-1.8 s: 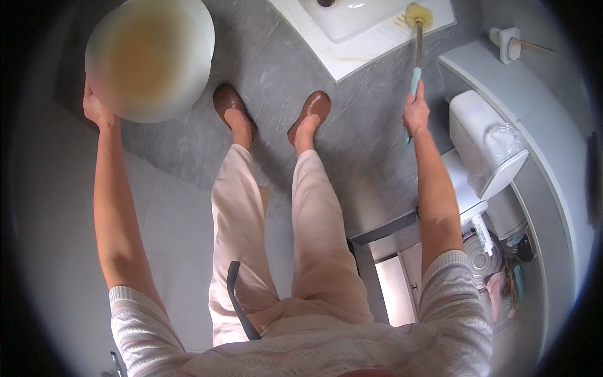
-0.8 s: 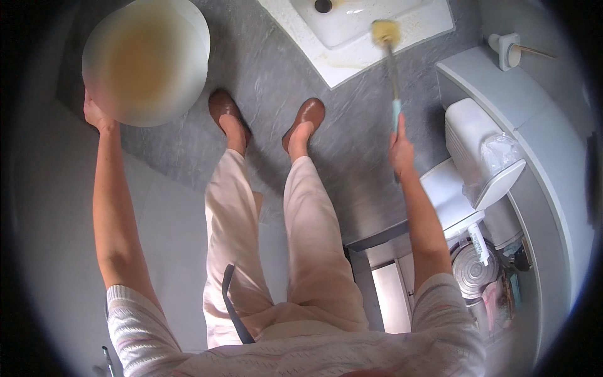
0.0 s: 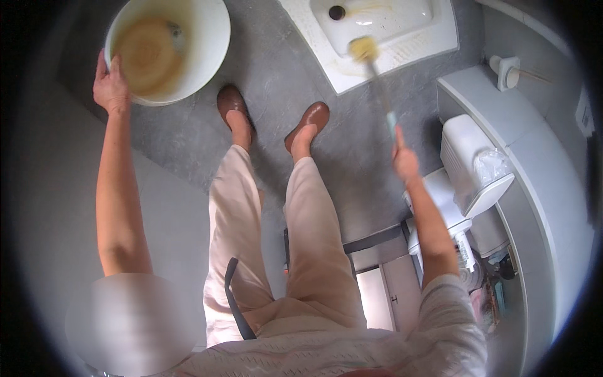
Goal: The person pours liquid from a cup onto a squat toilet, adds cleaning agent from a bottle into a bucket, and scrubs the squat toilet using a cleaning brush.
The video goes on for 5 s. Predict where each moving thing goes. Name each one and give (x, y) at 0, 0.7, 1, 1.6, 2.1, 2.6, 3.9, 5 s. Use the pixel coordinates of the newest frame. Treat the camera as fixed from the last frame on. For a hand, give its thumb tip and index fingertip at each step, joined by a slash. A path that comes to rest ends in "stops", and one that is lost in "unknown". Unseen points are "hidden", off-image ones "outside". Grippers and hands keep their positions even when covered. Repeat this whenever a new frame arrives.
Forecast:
white plastic bucket with yellow and blue label: (167, 46) (163, 52) (162, 48) (166, 45) (167, 46) (160, 50) (161, 54) (156, 73)
long cleaning brush with yellow bristles and light blue grip: (386, 104) (407, 94) (373, 121) (344, 139) (344, 124) (337, 107) (290, 31) (272, 18)
left hand: (117, 54)/(105, 50) (112, 61)/(105, 58) (113, 63)/(104, 58) (118, 59)/(106, 53) (122, 62)/(107, 56) (115, 70)/(102, 65) (117, 75)/(105, 71) (119, 105)/(110, 102)
right hand: (395, 148)/(400, 127) (395, 127)/(410, 114) (366, 169)/(379, 150) (347, 181)/(355, 161) (354, 169)/(358, 148) (349, 153)/(355, 132) (316, 75)/(316, 48) (306, 68)/(304, 40)

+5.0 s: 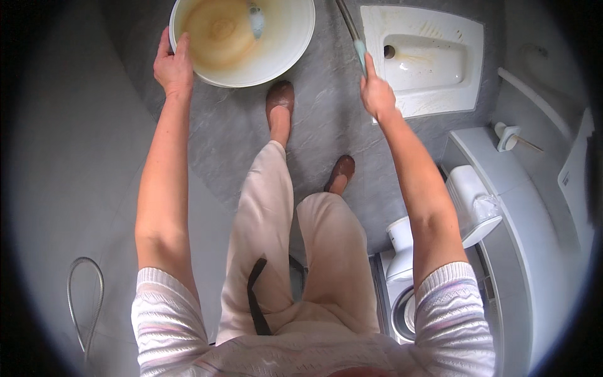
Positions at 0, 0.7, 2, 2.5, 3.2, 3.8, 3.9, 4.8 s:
white plastic bucket with yellow and blue label: (242, 28) (248, 161) (272, 183) (276, 180) (273, 181) (278, 185) (279, 184) (281, 180)
long cleaning brush with yellow bristles and light blue grip: (356, 38) (373, 116) (395, 179) (345, 150) (369, 187) (368, 186) (378, 178) (381, 196)
left hand: (188, 37)/(172, 31) (223, 191)/(210, 186) (252, 204)/(236, 199) (254, 204)/(238, 199) (252, 205)/(235, 200) (264, 210)/(242, 204) (267, 210)/(246, 203) (268, 211)/(252, 201)
right hand: (367, 91)/(374, 67) (380, 157)/(386, 137) (394, 203)/(402, 190) (355, 189)/(363, 171) (373, 214)/(379, 197) (378, 215)/(380, 199) (382, 208)/(387, 191) (379, 221)/(389, 209)

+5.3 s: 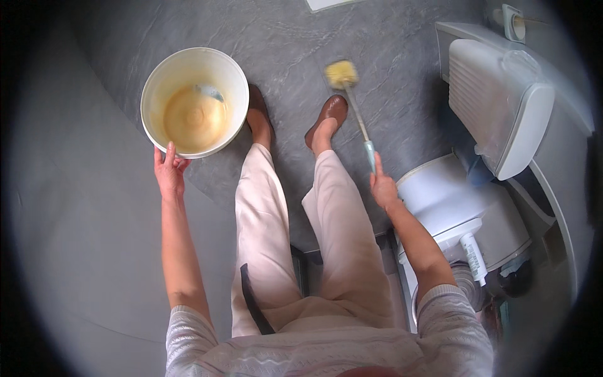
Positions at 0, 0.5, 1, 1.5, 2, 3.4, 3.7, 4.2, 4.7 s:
long cleaning brush with yellow bristles and light blue grip: (364, 130) (355, 131) (387, 111) (304, 82) (310, 86) outside outside outside outside
right hand: (374, 171)/(381, 147) (373, 167)/(373, 143) (392, 150)/(402, 127) (337, 125)/(335, 97) (334, 134)/(342, 98) (390, 20)/(387, 17) (386, 13)/(383, 9) outside outside

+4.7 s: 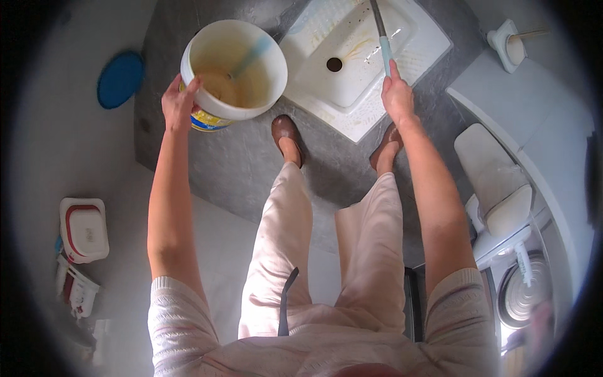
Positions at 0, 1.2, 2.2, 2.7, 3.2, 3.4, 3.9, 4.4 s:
white plastic bucket with yellow and blue label: (233, 74) (216, 119) (218, 124) (212, 126) stops
long cleaning brush with yellow bristles and light blue grip: (383, 38) (365, 64) (385, 30) (438, 77) (416, 125) (399, 96) (393, 133) (428, 118)
left hand: (201, 79)/(186, 74) (195, 157)/(187, 150) (198, 164)/(191, 158) (195, 161)/(186, 157) (195, 163)/(186, 160) (200, 160)/(192, 156) stops
right hand: (380, 89)/(385, 71) (363, 92)/(360, 86) (388, 68)/(391, 53) (448, 116)/(452, 97) (417, 171)/(427, 151) (411, 143)/(417, 123) (418, 168)/(418, 149) (424, 155)/(433, 143)

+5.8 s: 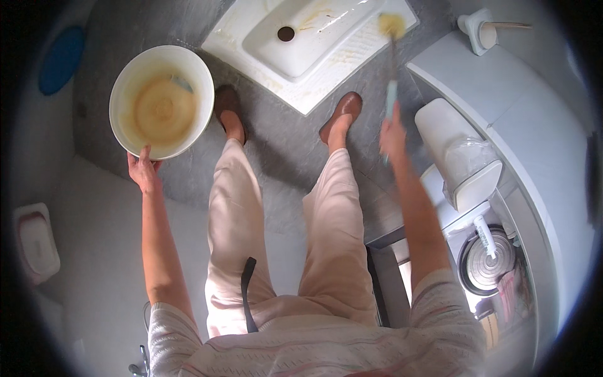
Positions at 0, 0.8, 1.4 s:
long cleaning brush with yellow bristles and light blue grip: (392, 81) (350, 100) (278, 103)
right hand: (383, 131)/(395, 113) (372, 146)/(373, 123) (289, 139)/(295, 120)

